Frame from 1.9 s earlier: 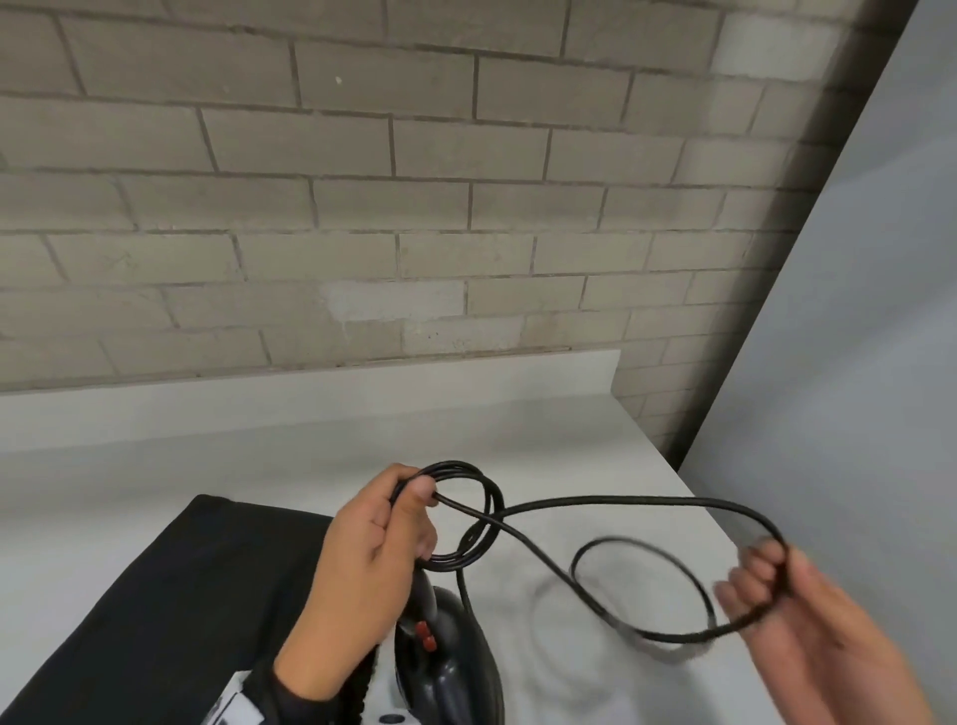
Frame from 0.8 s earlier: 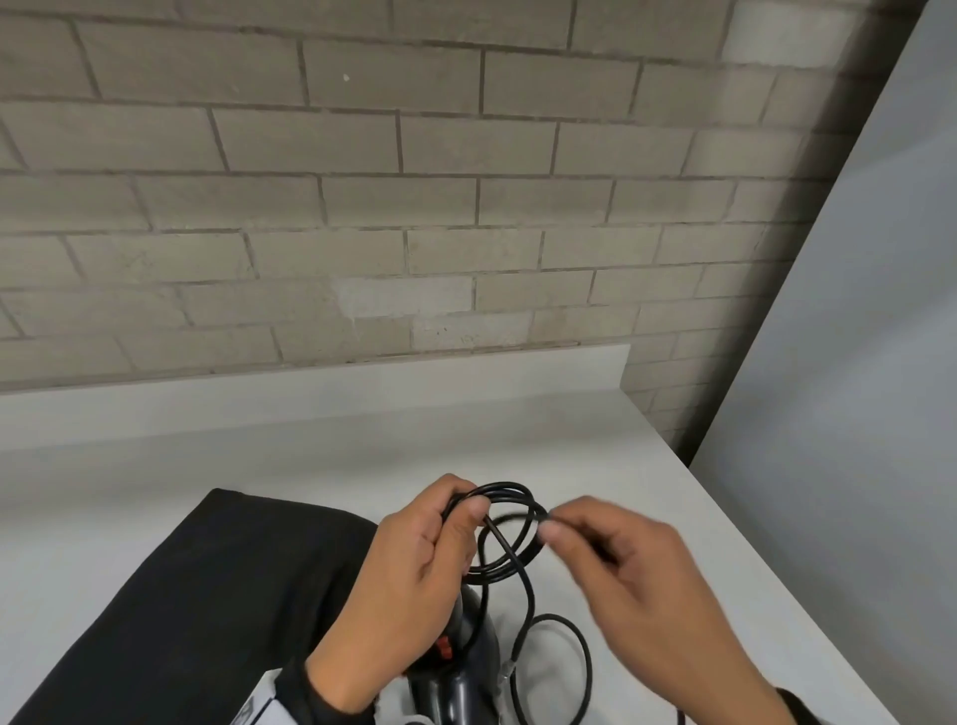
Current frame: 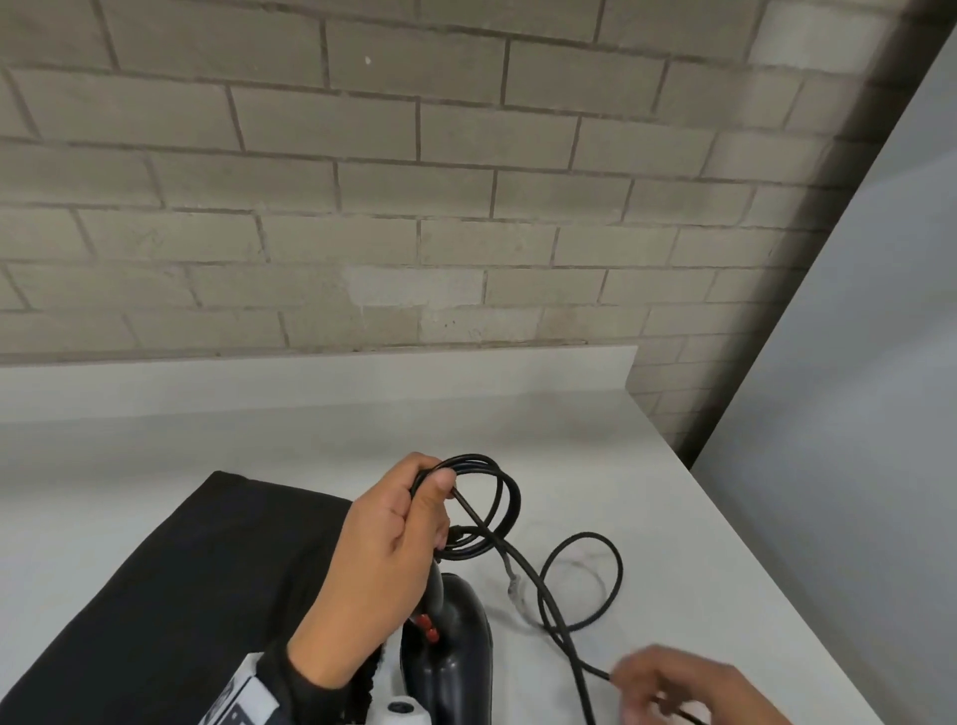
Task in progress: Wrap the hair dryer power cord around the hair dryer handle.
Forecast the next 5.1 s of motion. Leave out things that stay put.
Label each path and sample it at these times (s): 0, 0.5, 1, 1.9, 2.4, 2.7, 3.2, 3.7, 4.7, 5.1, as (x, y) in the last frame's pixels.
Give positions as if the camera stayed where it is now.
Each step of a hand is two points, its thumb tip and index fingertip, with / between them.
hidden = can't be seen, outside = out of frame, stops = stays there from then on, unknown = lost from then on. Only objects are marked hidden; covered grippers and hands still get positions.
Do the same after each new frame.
black hair dryer: (447, 640) (448, 639) (445, 642) (462, 661) (476, 695) (462, 669) (460, 659) stops
black power cord with plug: (493, 532) (488, 523) (491, 529) (494, 525) (535, 535) (510, 530) (511, 535) (506, 536) (517, 531) (507, 535)
left hand: (446, 478)/(457, 507) (447, 467)/(458, 503) (443, 476)/(449, 507) (480, 547)/(484, 537) (523, 526)/(519, 574) (482, 509)/(486, 551) (479, 498)/(506, 487) (468, 487)/(482, 507) (465, 483)/(494, 468) (466, 481)/(489, 500)
right hand: (616, 691)/(621, 690) (584, 604)/(577, 619) (699, 550)/(678, 545) (524, 595)/(529, 608) (517, 450)/(513, 465) (523, 501)/(510, 508) (518, 554)/(515, 556) (493, 564)/(508, 510) (561, 499)/(543, 520) (492, 606)/(499, 569)

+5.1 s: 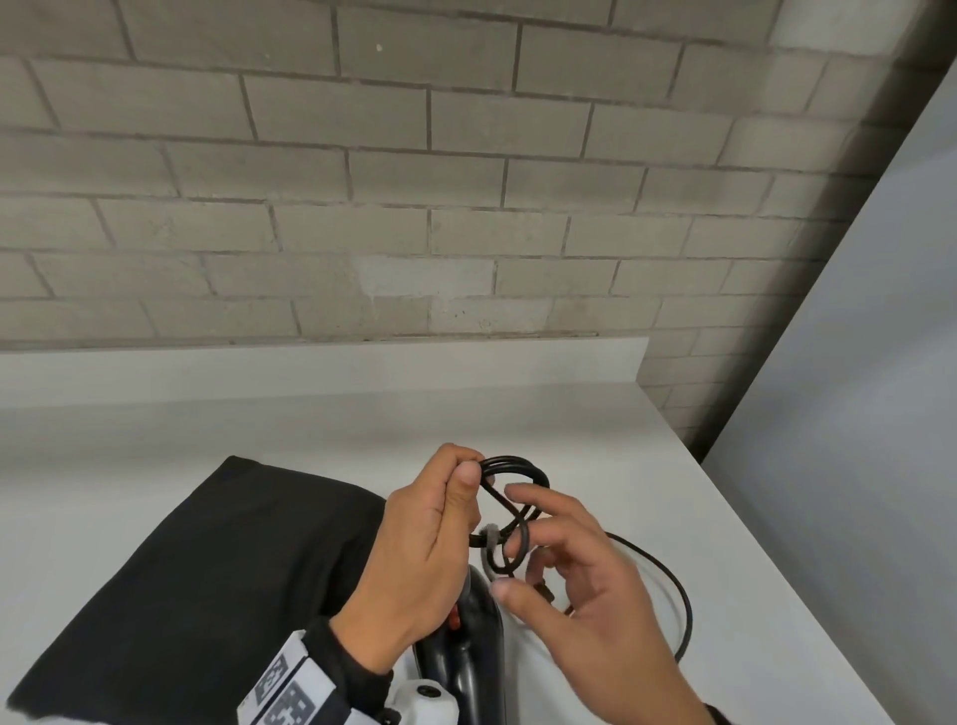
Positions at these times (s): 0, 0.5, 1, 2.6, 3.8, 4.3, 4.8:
black hair dryer: (467, 637) (469, 648) (469, 650) (449, 645) (444, 624) stops
black power cord with plug: (511, 520) (515, 521) (515, 523) (507, 506) (482, 504) (463, 499) (477, 503)
left hand: (472, 466)/(495, 486) (476, 471)/(500, 496) (478, 469)/(500, 493) (450, 455)/(465, 489) (438, 452)/(451, 493) (392, 444)/(413, 485) (415, 452)/(438, 488)
right hand: (496, 589)/(503, 553) (494, 548)/(479, 536) (488, 559)/(472, 528) (462, 580)/(472, 545) (477, 553)/(467, 566) unknown

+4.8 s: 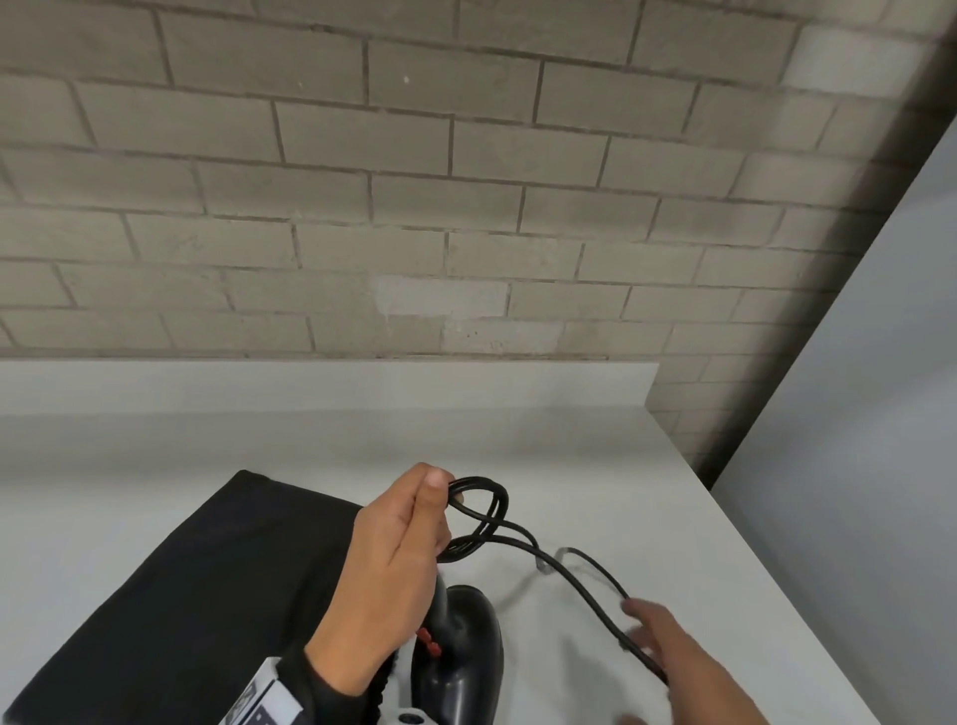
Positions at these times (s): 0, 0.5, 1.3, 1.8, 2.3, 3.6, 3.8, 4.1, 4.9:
black hair dryer: (458, 649) (452, 651) (451, 648) (454, 654) (452, 652) (480, 674) (480, 673) (484, 678) (482, 670)
black power cord with plug: (493, 529) (478, 524) (479, 516) (491, 527) (476, 517) (519, 543) stops
left hand: (437, 476)/(456, 513) (426, 476)/(449, 508) (413, 465)/(436, 502) (428, 474)/(458, 514) (418, 474)/(443, 510) (483, 514)/(509, 545) (486, 505)/(496, 547) (495, 501)/(514, 544) (480, 495)/(519, 556)
right hand: (595, 660)/(607, 611) (580, 606)/(549, 608) outside (664, 635)/(649, 624) (539, 631)/(520, 595) (524, 560)/(516, 535) (530, 553)/(518, 548) (539, 549)/(530, 543) (548, 558)/(544, 531)

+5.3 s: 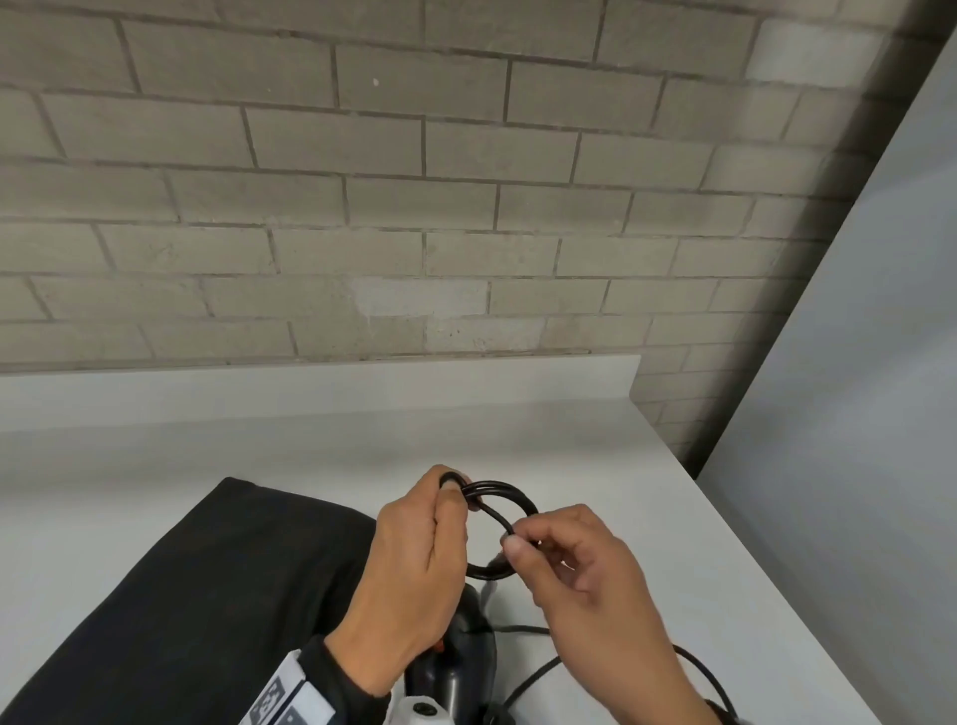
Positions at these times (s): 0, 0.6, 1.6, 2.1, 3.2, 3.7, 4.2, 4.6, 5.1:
black hair dryer: (458, 652) (463, 660) (451, 643) (453, 636) (448, 638) (436, 633) (439, 635) (432, 638) (429, 639)
black power cord with plug: (501, 526) (505, 532) (504, 526) (507, 534) (493, 516) (474, 511) (480, 507) (470, 511) (480, 515)
left hand: (453, 484)/(480, 527) (491, 509)/(499, 497) (474, 490)/(477, 498) (460, 485)/(466, 498) (463, 482)/(468, 501) (432, 468)/(444, 496) (445, 474)/(454, 494) (441, 478)/(448, 503) (434, 480)/(445, 507)
right hand: (502, 546)/(497, 552) (559, 508)/(538, 536) (543, 671)/(516, 636) (645, 664)/(610, 656) (501, 625)/(506, 620) unknown

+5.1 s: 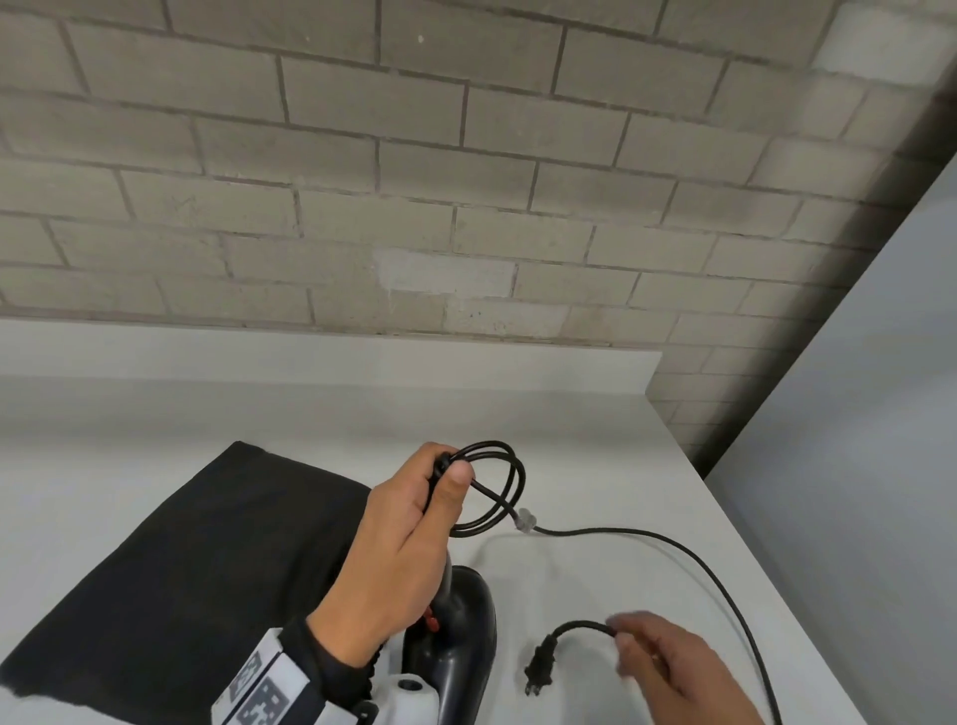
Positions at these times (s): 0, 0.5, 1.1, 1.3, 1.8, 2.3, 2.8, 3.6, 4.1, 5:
black hair dryer: (452, 631) (458, 643) (467, 665) (472, 680) (478, 679) (460, 645) (458, 646) (464, 645) (461, 654) (468, 653)
black power cord with plug: (502, 505) (499, 512) (517, 507) (523, 517) (534, 520) (503, 508) (506, 513) (507, 498) (510, 508) (525, 522)
left hand: (466, 468)/(471, 495) (471, 479)/(486, 488) (504, 502)/(490, 498) (549, 546)/(497, 517) (530, 530)/(508, 536) (476, 475)/(463, 497) (485, 473)/(497, 437) (493, 462)/(501, 494) (502, 476)/(503, 439) (505, 490)/(507, 489)
right hand: (604, 645)/(590, 623) (515, 582)/(510, 573) (587, 524)/(548, 517) (561, 483)/(530, 496) (542, 441)/(532, 452) (510, 527)/(500, 510) (521, 529)/(511, 522) (509, 528)/(506, 505) (515, 526)/(496, 539) (580, 474)/(545, 497)

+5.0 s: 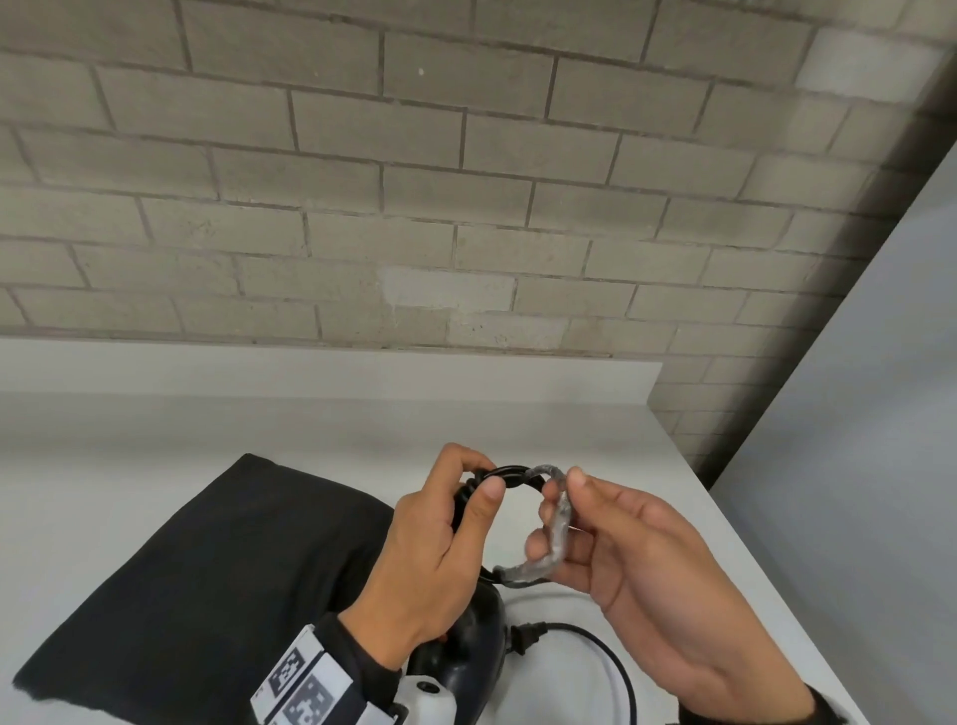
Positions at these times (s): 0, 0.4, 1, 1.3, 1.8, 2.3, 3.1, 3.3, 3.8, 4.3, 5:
black hair dryer: (467, 646) (460, 643) (452, 626) (459, 626) (453, 631) (450, 619) (451, 635) (447, 631) (479, 648) (432, 659) (418, 619)
black power cord with plug: (520, 520) (516, 520) (502, 513) (500, 496) (490, 496) (482, 502) (497, 526) (486, 514) (493, 529) (484, 504) (457, 499)
left hand: (501, 490)/(503, 490) (491, 472)/(485, 499) (442, 454)/(440, 489) (464, 458)/(457, 484) (458, 457)/(451, 485) (439, 453)/(438, 488) (466, 475)/(470, 502) (445, 460)/(451, 490) (458, 481)/(465, 509) (464, 476)/(466, 496) (410, 435)/(419, 475)
right hand: (571, 474)/(538, 496) (483, 626)/(500, 521) (683, 613)/(631, 610) (638, 546)/(672, 541) (479, 575)/(462, 571) (603, 692)/(607, 678) (531, 703)/(537, 723) outside outside/(627, 632) (477, 539)/(458, 557) (730, 653)/(698, 638)

